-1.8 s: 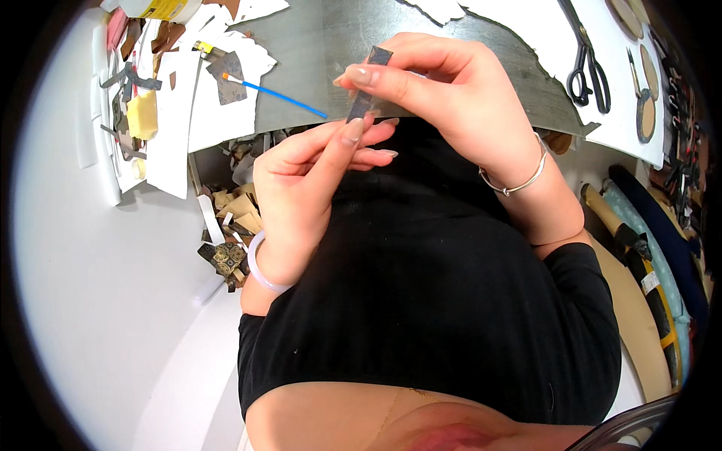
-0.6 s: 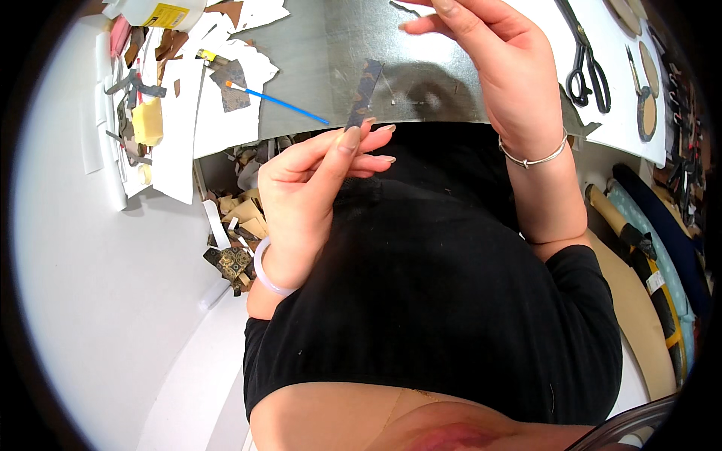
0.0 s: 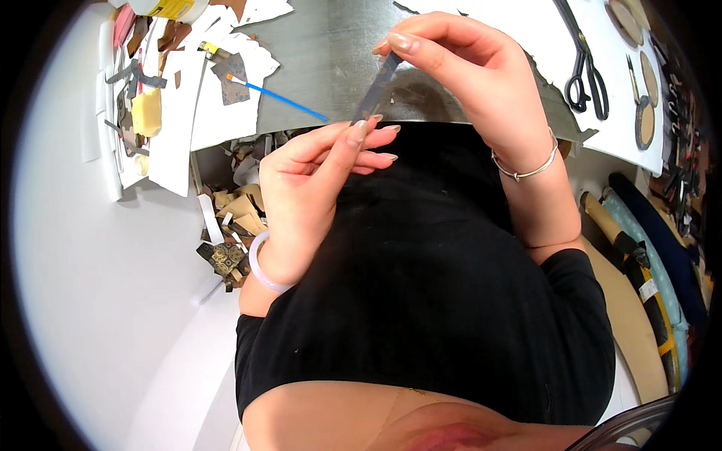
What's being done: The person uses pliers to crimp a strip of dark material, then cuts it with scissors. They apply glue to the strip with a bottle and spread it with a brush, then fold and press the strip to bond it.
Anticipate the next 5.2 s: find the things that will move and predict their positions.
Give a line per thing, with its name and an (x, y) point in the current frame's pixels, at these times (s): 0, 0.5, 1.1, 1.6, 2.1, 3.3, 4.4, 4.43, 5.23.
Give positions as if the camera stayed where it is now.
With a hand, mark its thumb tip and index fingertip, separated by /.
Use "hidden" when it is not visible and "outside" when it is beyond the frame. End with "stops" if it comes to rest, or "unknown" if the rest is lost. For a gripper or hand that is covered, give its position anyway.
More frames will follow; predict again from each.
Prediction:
dark patterned fabric strip: (377, 88) (386, 89) (389, 78) (392, 62) (390, 77) (642, 52) hidden hidden (617, 58)
left hand: (357, 129)/(373, 119) (339, 117)/(370, 114) (348, 118)/(375, 120) (372, 87)/(393, 77) (384, 103)/(396, 94) (364, 94)/(377, 80) (325, 132)/(301, 60) (315, 130)/(296, 72) (290, 146)/(312, 117)
right hand: (403, 45)/(390, 52) (407, 41)/(405, 45) (408, 36)/(404, 40) (398, 71)/(383, 58) (404, 49)/(384, 50) (658, 72)/(654, 66) (575, 54)/(579, 15) (575, 77)/(582, 41) (521, 211)/(540, 199)

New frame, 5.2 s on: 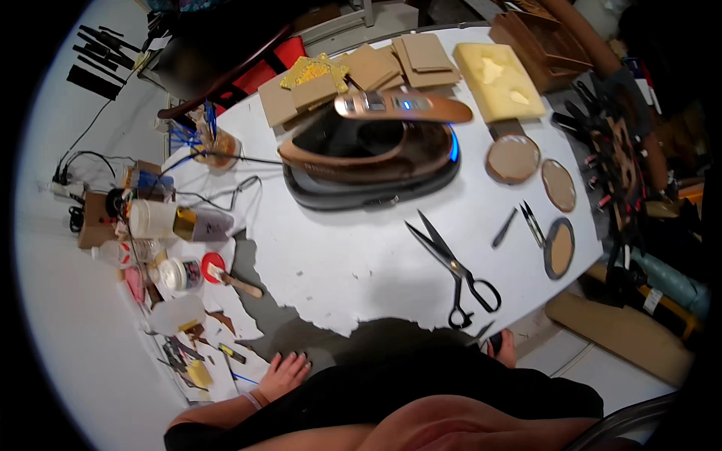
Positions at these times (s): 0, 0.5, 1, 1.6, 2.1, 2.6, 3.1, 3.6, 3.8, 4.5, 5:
dark patterned fabric strip: (504, 228) (504, 228) (504, 228) (504, 228) (571, 216) hidden hidden hidden hidden hidden hidden
left hand: (301, 384)/(306, 365) (306, 399)/(309, 379) (295, 372)/(295, 358) (482, 247)/(462, 234) (591, 243)/(577, 243) unknown
right hand: (488, 345)/(501, 327) (500, 371)/(502, 365) (543, 375)/(540, 384) (590, 382)/(577, 389) (665, 295)/(654, 300) unknown

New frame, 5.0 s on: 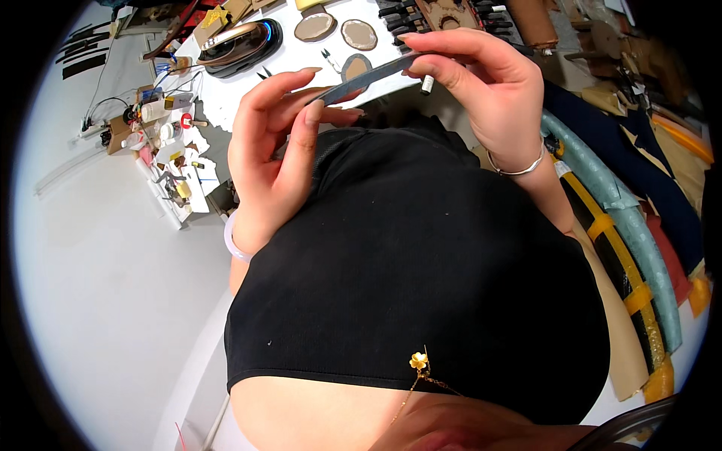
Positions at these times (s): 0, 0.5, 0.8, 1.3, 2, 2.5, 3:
dark patterned fabric strip: (365, 79) (372, 100) (370, 105) (377, 106) (402, 102) (398, 96) (384, 101)
left hand: (310, 106)/(307, 73) (300, 127)/(300, 114) (306, 129)/(298, 115) (308, 127)/(284, 83) (362, 109)/(362, 80) (353, 101)/(355, 88) (358, 111)/(371, 110)
right hand: (424, 65)/(408, 39) (440, 95)/(428, 83) (444, 100)/(437, 87) (447, 111)/(447, 88) (446, 114)/(442, 88) (448, 92)/(427, 79) (409, 86)/(389, 90)

